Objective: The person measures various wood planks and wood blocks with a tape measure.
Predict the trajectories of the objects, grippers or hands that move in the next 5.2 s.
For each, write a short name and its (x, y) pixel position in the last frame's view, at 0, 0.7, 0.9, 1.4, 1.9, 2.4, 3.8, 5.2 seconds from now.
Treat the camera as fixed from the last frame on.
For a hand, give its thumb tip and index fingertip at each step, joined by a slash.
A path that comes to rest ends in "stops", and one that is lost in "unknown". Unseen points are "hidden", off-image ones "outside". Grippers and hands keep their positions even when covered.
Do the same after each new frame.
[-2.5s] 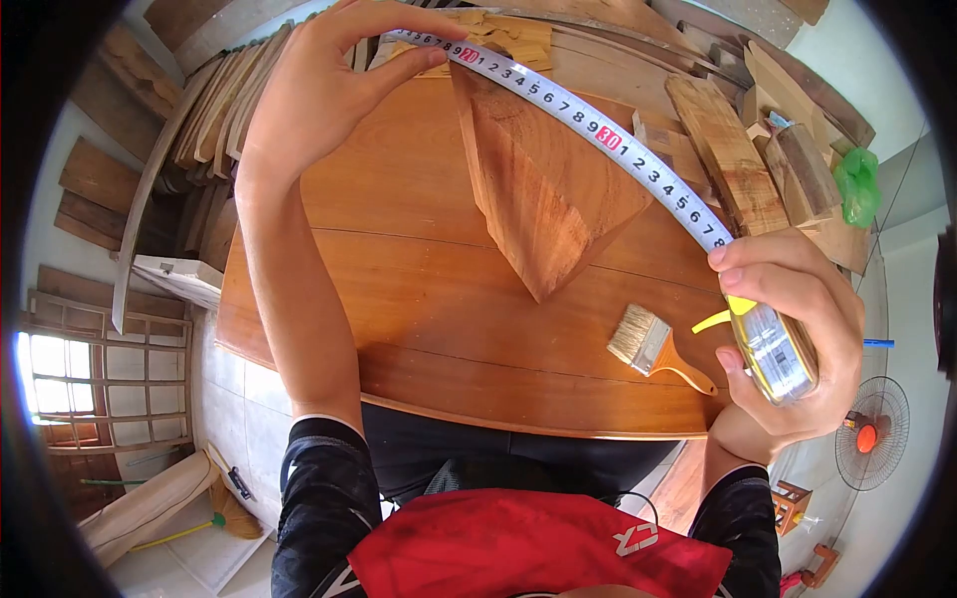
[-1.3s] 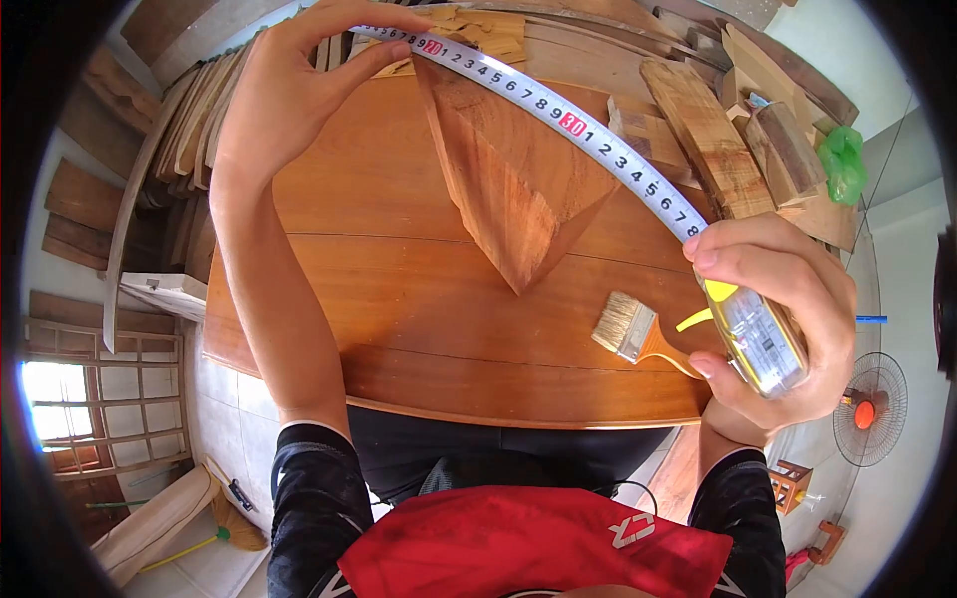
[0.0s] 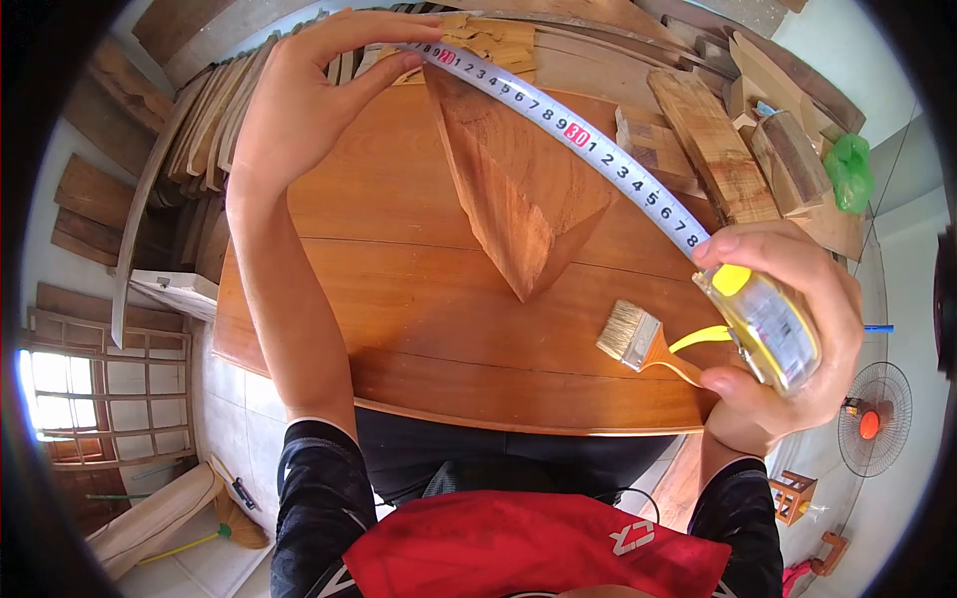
yellow and clear tape measure: (763, 326) (776, 325) (764, 329) (762, 338) (755, 350) (755, 355) (735, 380) (781, 266)
left hand: (405, 51)/(432, 29) (448, 140)/(454, 50) (455, 135)/(442, 60) (430, 159)/(413, 72) (373, 113)/(380, 54) (390, 65)/(434, 56) (399, 63)/(413, 61) (375, 60)/(383, 64)
right hand: (700, 400)/(733, 247) (774, 506)/(761, 231) (726, 504)/(747, 245) (715, 451)/(734, 258) (696, 444)/(723, 273) (697, 446)/(726, 283) (664, 432)/(696, 307) (770, 321)/(752, 202)

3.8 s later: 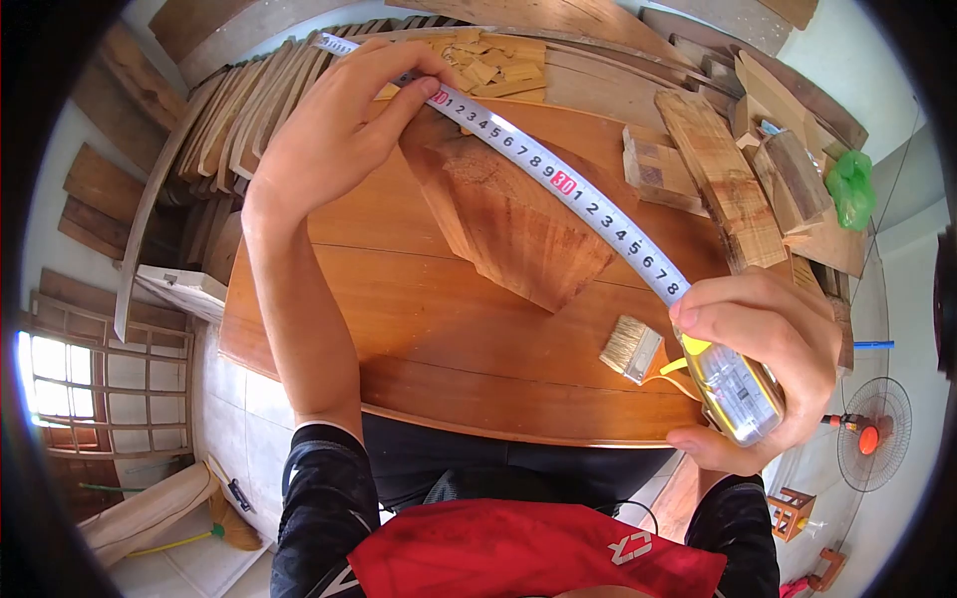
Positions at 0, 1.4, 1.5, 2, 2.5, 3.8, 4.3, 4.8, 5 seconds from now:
yellow and clear tape measure: (731, 386) (774, 279) (778, 244) (794, 241) (793, 299) (789, 309) (782, 318) (787, 311) (787, 310)
left hand: (423, 80)/(435, 78) (402, 76)/(408, 80) (401, 79)/(406, 82) (407, 85)/(423, 67) (401, 103)/(414, 96) (386, 119)/(417, 94) stops
right hand: (664, 436)/(695, 318) (765, 332)/(750, 221) (780, 283)/(757, 189) (813, 254)/(790, 186) (771, 335)/(787, 247) (761, 328)/(775, 262) (753, 349)/(774, 270) (753, 323)/(770, 264) (751, 318)/(767, 259)

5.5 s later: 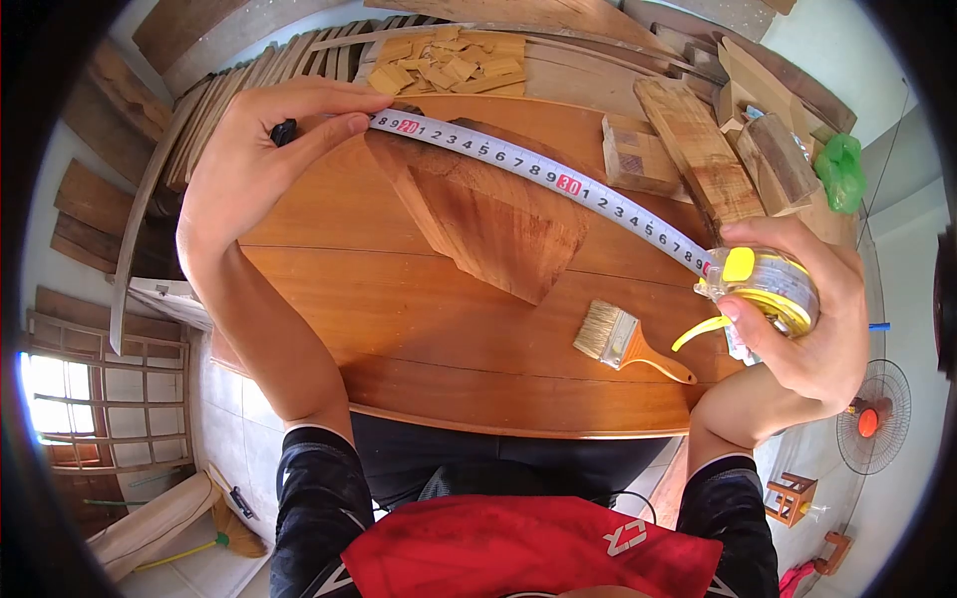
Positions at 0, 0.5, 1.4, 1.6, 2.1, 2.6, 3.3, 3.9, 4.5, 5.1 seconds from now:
yellow and clear tape measure: (763, 292) (758, 289) (667, 286) (642, 274) (691, 265) (705, 267) (701, 270) (706, 272) (718, 214) (571, 224)
angular reddish-brown wood block: (487, 202) (487, 202) (487, 202) (487, 202) (487, 202) (487, 202) (487, 202) (487, 202) (506, 206) (426, 151)
left hand: (347, 125)/(377, 96) (346, 124)/(376, 95) (346, 122)/(378, 95) (350, 125)/(376, 100) (355, 120)/(374, 97) (344, 118)/(368, 99) (303, 73)/(345, 50) (279, 74)/(324, 13) (535, 224)/(547, 109) (388, 59)/(382, 44)
right hand: (732, 309)/(735, 240) (724, 301)/(732, 241) (651, 301)/(666, 263) (634, 290)/(657, 256) (678, 283)/(685, 236) unknown

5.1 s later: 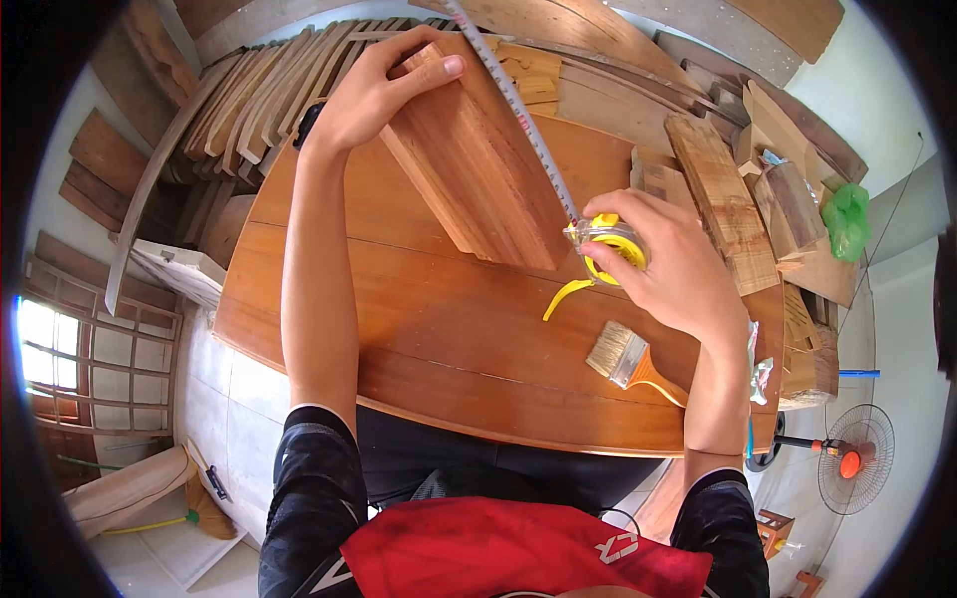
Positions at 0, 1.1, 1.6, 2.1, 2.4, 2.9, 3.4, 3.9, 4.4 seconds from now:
yellow and clear tape measure: (610, 247) (591, 253) (592, 260) (591, 275) (598, 281) (600, 293) (599, 298) stops
angular reddish-brown wood block: (478, 157) (462, 161) (458, 160) (454, 164) (463, 162) (473, 166) stops
left hand: (461, 61)/(449, 45) (420, 52)/(413, 60) (417, 52)/(421, 53) (412, 52)/(417, 56) (420, 52)/(420, 51) (425, 51)/(410, 70) (462, 58)/(448, 45) (449, 62)/(440, 61) (449, 63)/(442, 62)
right hand: (591, 246)/(600, 218) (573, 257)/(584, 228) (568, 286)/(580, 231) (563, 303)/(563, 231) (568, 303)/(576, 234) (564, 307)/(592, 239) (567, 310)/(597, 250) stops

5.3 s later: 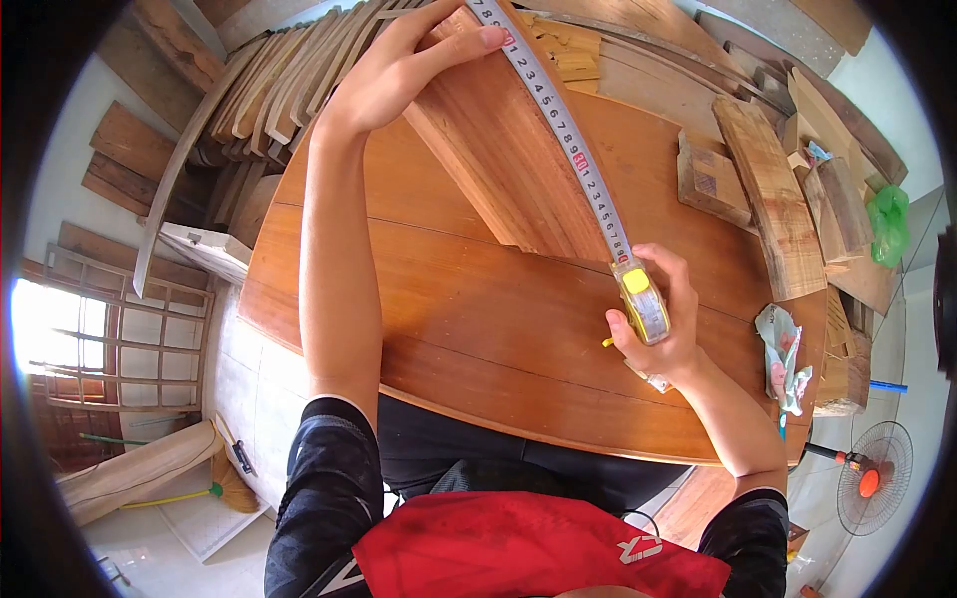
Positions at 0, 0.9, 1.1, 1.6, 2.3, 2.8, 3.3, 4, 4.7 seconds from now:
yellow and clear tape measure: (641, 302) (684, 285) (731, 258) (737, 268) (722, 300) (817, 271) (803, 272) stops
angular reddish-brown wood block: (508, 148) (523, 144) (518, 147) (501, 150) (498, 170) (555, 196) (574, 202) stops
left hand: (477, 35)/(467, 32) (511, 73)/(506, 10) (500, 77)/(518, 5) (464, 42)/(517, 39) (429, 118)/(506, 73) (619, 128)/(628, 74) (618, 147)/(625, 72) (582, 133)/(588, 54) (613, 143)/(614, 59)
right hand: (605, 312)/(639, 247) (650, 300)/(680, 228) (697, 268)/(727, 198) (694, 284)/(741, 202) (674, 317)/(725, 229) (774, 296)/(807, 201) (761, 300)/(791, 197) stops

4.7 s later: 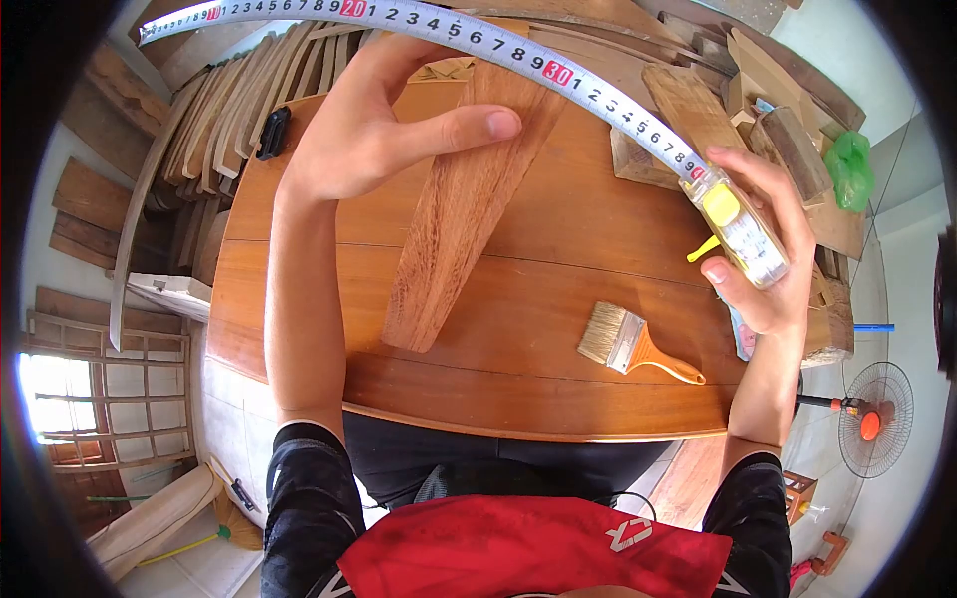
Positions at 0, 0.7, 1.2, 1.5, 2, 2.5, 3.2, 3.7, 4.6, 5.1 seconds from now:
yellow and clear tape measure: (739, 229) (739, 233) (739, 235) (736, 234) (696, 207) (551, 312) (532, 353) (537, 340) (529, 358) (534, 355)
angular reddish-brown wood block: (468, 194) (467, 196) (467, 198) (465, 196) (451, 178) (395, 175) (415, 192) (406, 173) (406, 183) (408, 185)
left hand: (498, 130)/(497, 45) (508, 132)/(494, 47) (505, 136)/(495, 53) (508, 133)/(498, 50) (452, 72)/(468, 14) (306, 26)/(344, 21) (316, 17)/(366, 30) (320, 27)/(345, 26) (372, 38)/(354, 9) (380, 46)/(359, 10)
right hand: (695, 265)/(721, 153) (696, 265)/(720, 156) (697, 267)/(719, 159) (691, 267)/(717, 158) (667, 234)/(665, 140) (516, 347)/(535, 254) (496, 415)/(511, 280) (501, 381)/(521, 273) (505, 398)/(521, 293) (511, 398)/(525, 288)

